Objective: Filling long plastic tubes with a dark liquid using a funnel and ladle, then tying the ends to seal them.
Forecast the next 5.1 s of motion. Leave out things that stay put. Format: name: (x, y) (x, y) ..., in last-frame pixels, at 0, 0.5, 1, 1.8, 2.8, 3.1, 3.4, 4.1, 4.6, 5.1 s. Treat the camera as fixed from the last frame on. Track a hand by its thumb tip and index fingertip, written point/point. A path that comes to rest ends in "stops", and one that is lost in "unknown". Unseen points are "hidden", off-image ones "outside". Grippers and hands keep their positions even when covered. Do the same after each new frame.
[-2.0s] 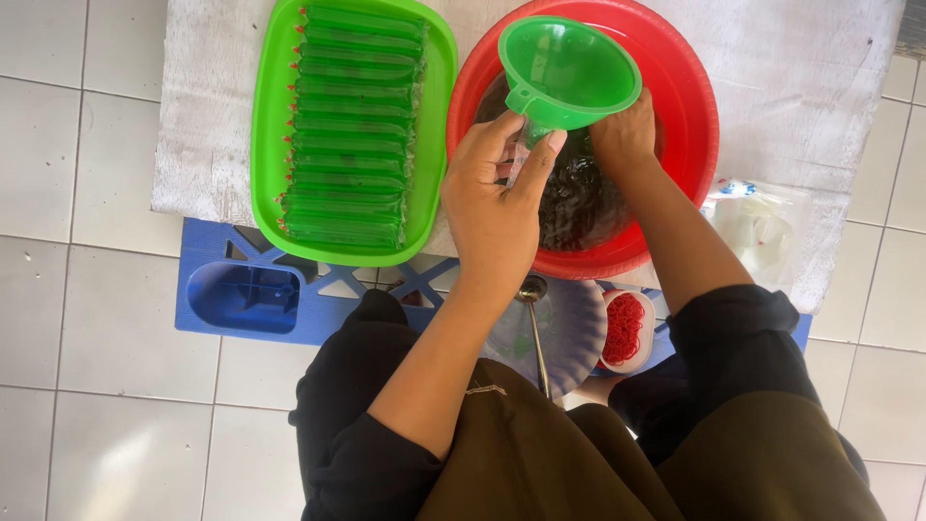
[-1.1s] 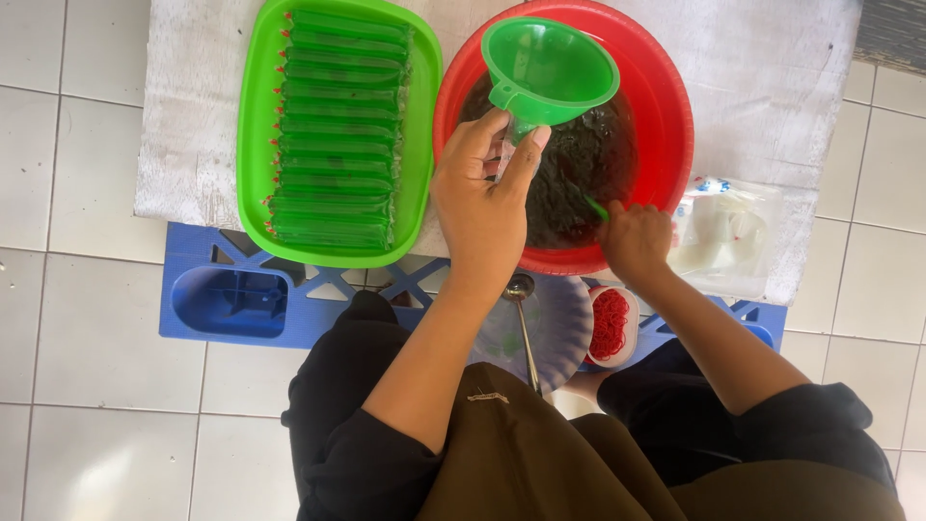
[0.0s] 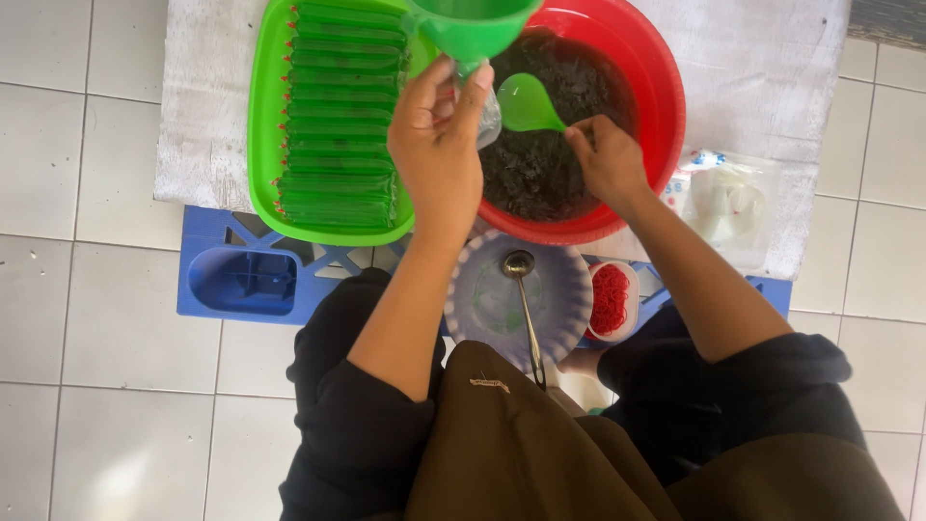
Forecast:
green plastic funnel: (475, 17) (419, 45) (426, 44) (529, 86) (601, 140) (597, 141) (584, 119) (542, 83) (511, 72) (519, 69)
green plastic ladle: (532, 109) (538, 158) (516, 192) (621, 112) (668, 113) (659, 113) (657, 119) (569, 158) (515, 188) (593, 114)
long clear plastic tube bag: (485, 116) (474, 155) (462, 156) (517, 173) (570, 201) (563, 202) (558, 185) (527, 168) (507, 159) (515, 162)
left hand: (483, 78)/(467, 67) (454, 90)/(452, 77) (453, 95)/(439, 87) (532, 142)/(518, 121) (592, 177)/(584, 165) (586, 171)/(581, 160) (568, 158)/(571, 147) (533, 135)/(528, 121) (505, 124)/(485, 152) (522, 127)/(512, 108)
right hand: (570, 131)/(577, 136) (576, 171)/(582, 171) (559, 191)/(558, 202) (688, 144)/(678, 155) (766, 152)/(754, 164) (748, 158)/(749, 159) (738, 150)/(750, 159) (600, 171)/(605, 171) (560, 193)/(559, 200) (659, 141)/(650, 151)

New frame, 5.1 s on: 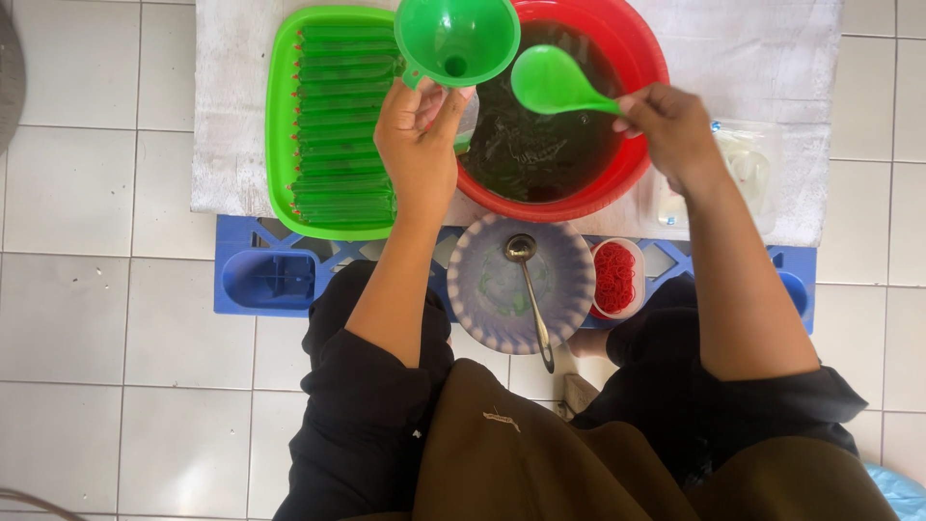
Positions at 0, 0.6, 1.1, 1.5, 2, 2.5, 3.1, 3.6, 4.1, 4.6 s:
green plastic funnel: (456, 36) (544, 81) (549, 89) (547, 89) (541, 79) (516, 63) (480, 52) (476, 45) (540, 76) (543, 89)
green plastic ladle: (558, 84) (659, 21) (616, 43) (608, 45) (595, 42) (577, 108) (513, 167) (565, 83) (651, 28) (609, 46)
long clear plastic tube bag: (466, 123) (527, 156) (530, 154) (526, 150) (522, 148) (500, 139) (453, 119) (476, 128) (524, 153) (523, 153)
left hand: (467, 89)/(457, 73) (538, 129)/(534, 119) (542, 128)/(540, 117) (538, 124)/(539, 116) (529, 119)/(531, 114) (508, 109)/(509, 99) (474, 92)/(470, 80) (477, 94)/(470, 79) (534, 123)/(534, 112) (535, 123)/(538, 111)
right hand: (624, 102)/(618, 113) (755, 42)/(740, 66) (712, 59)/(707, 76) (705, 68)/(701, 71) (681, 67)/(692, 66) (607, 123)/(616, 110) (556, 168)/(555, 175) (629, 102)/(622, 110) (749, 52)/(735, 69) (711, 64)/(703, 76)

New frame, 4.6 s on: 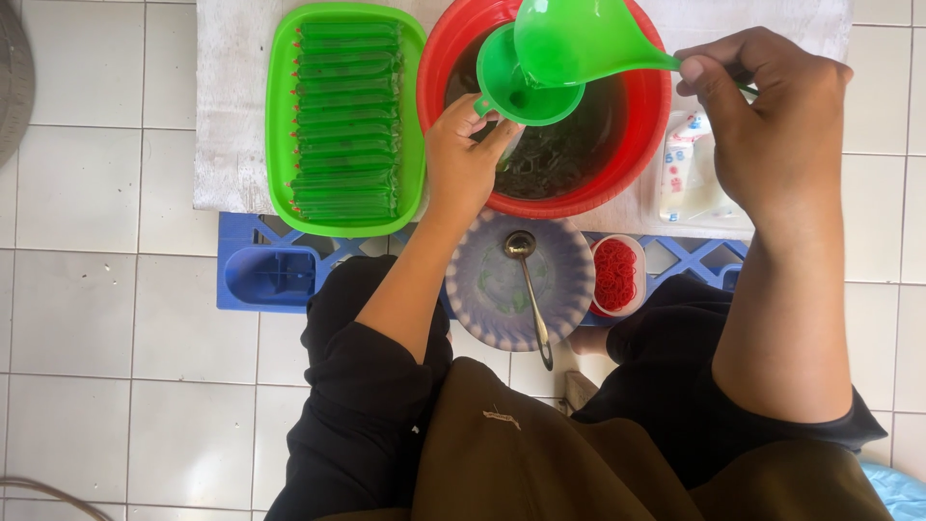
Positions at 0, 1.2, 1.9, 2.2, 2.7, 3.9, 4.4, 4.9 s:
green plastic funnel: (527, 84) (515, 66) (478, 54) (449, 43) (491, 48) (541, 93) (538, 88) (522, 75)
green plastic ladle: (589, 39) (621, 11) (514, 163) (499, 150) (593, 58) (610, 48) (599, 54) (595, 81)
long clear plastic tube bag: (508, 149) (494, 147) (466, 141) (448, 129) (480, 138) (520, 158) (516, 156) (502, 151)
left hand: (520, 118)/(522, 106) (506, 114)/(509, 103) (476, 99)/(468, 79) (450, 90)/(442, 74) (489, 99)/(482, 84) (531, 128)/(534, 123) (528, 124)/(533, 113) (514, 118)/(514, 111)
right hand: (692, 57)/(684, 69) (667, 50)/(677, 46) (558, 162)/(555, 170) (546, 160)/(542, 165) (660, 83)/(652, 95) (714, 78)/(700, 85) (685, 84)/(687, 81) (630, 98)/(633, 92)

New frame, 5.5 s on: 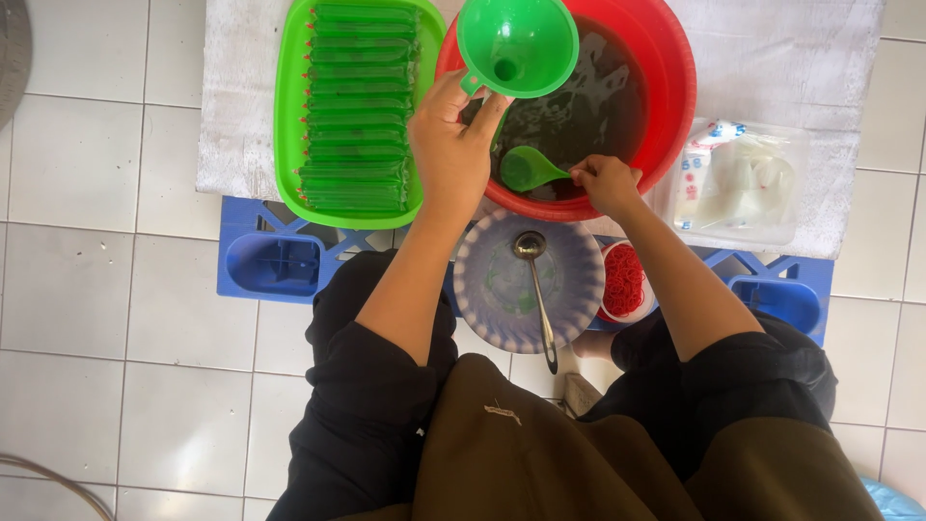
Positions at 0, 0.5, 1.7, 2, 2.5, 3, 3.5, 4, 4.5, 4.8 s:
green plastic funnel: (517, 43) (492, 30) (582, 87) (582, 87) (583, 88) (581, 81) (577, 99) (575, 143) (586, 190) (612, 206)
green plastic ladle: (532, 169) (553, 122) (683, 53) (685, 51) (684, 47) (708, 37) (586, 156) (585, 284) (569, 287) (569, 287)
long clear plastic tube bag: (496, 130) (485, 123) (547, 159) (548, 158) (547, 160) (545, 158) (543, 167) (545, 210) (549, 247) (566, 252)
left hand: (509, 90)/(499, 71) (489, 82)/(482, 79) (563, 127)/(566, 117) (564, 128)/(567, 119) (563, 128)/(567, 118) (559, 127)/(563, 117) (562, 133)/(556, 126) (554, 176)/(553, 168) (564, 215)/(563, 204) (584, 228)/(583, 217)
right hand: (577, 169)/(573, 178) (609, 136)/(602, 139) (778, 81)/(760, 100) (781, 80)/(761, 89) (779, 80)/(763, 85) (796, 73)/(775, 70) (621, 179)/(621, 170) (613, 262)/(619, 267) (646, 239)/(726, 180) (640, 240)/(653, 222)

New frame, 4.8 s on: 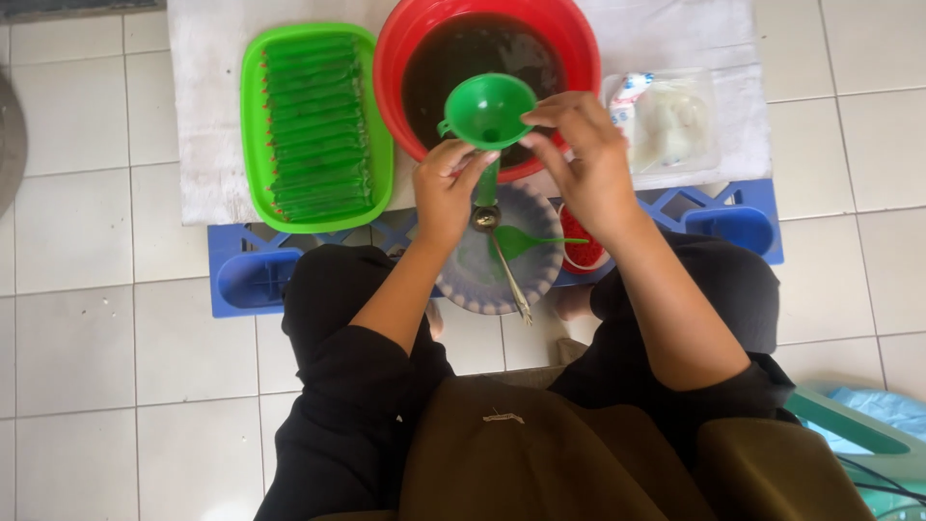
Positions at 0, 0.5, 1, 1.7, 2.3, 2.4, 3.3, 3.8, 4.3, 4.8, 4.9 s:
green plastic funnel: (491, 111) (540, 199) (474, 207) stops
long clear plastic tube bag: (486, 181) (476, 147) (474, 128) (488, 118) (527, 144) (528, 153) (495, 93) (484, 106) (491, 102) (480, 139) (477, 142)
left hand: (494, 154)/(493, 148) (472, 134)/(483, 123) (478, 105)/(484, 95) (482, 86)/(483, 74) (541, 189)/(540, 181) (545, 197)/(543, 194) (482, 74)/(490, 51) (479, 75)/(481, 70) (498, 91)/(505, 78) (470, 67)/(486, 79) (459, 66)/(479, 82)
right hand: (524, 138)/(528, 119) (564, 186)/(560, 190) (508, 159)/(505, 154) (503, 94)/(506, 90) (528, 74)/(530, 78) (528, 83)/(529, 85) (513, 82)/(515, 80) (490, 86)/(492, 79) (490, 78)/(495, 83) (473, 149)/(486, 141) (474, 147)/(472, 154)

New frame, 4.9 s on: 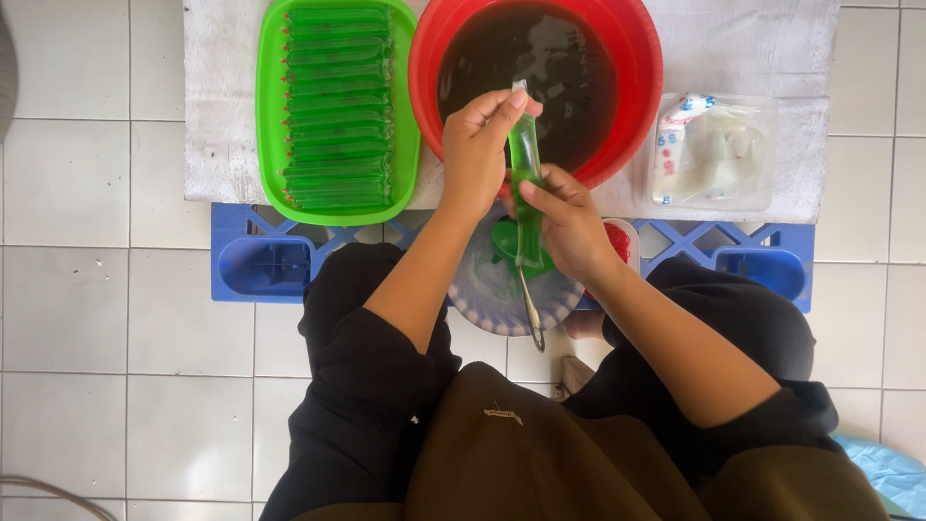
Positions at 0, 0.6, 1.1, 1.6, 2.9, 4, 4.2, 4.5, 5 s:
long clear plastic tube bag: (527, 179) (526, 194) (509, 184) (525, 225) (529, 193) (509, 195) (516, 199) (540, 245) (522, 238)
small red rubber band: hidden hidden hidden hidden hidden hidden (637, 246) (602, 173) (552, 169)
left hand: (522, 95)/(540, 112) (514, 90)/(528, 107) (485, 79)/(502, 94) (532, 113)/(543, 131) (494, 106)/(506, 116) (518, 117)/(528, 132) (529, 123)/(539, 131) (580, 164)/(585, 164) (544, 153)/(552, 159)
right hand: (522, 183)/(518, 188) (524, 183)/(515, 191) (515, 187)/(512, 179) (557, 117)/(546, 119) (526, 199)/(532, 193) (618, 263)/(622, 266) (634, 240)/(634, 242) (609, 180)/(614, 165) (548, 170)/(544, 156)

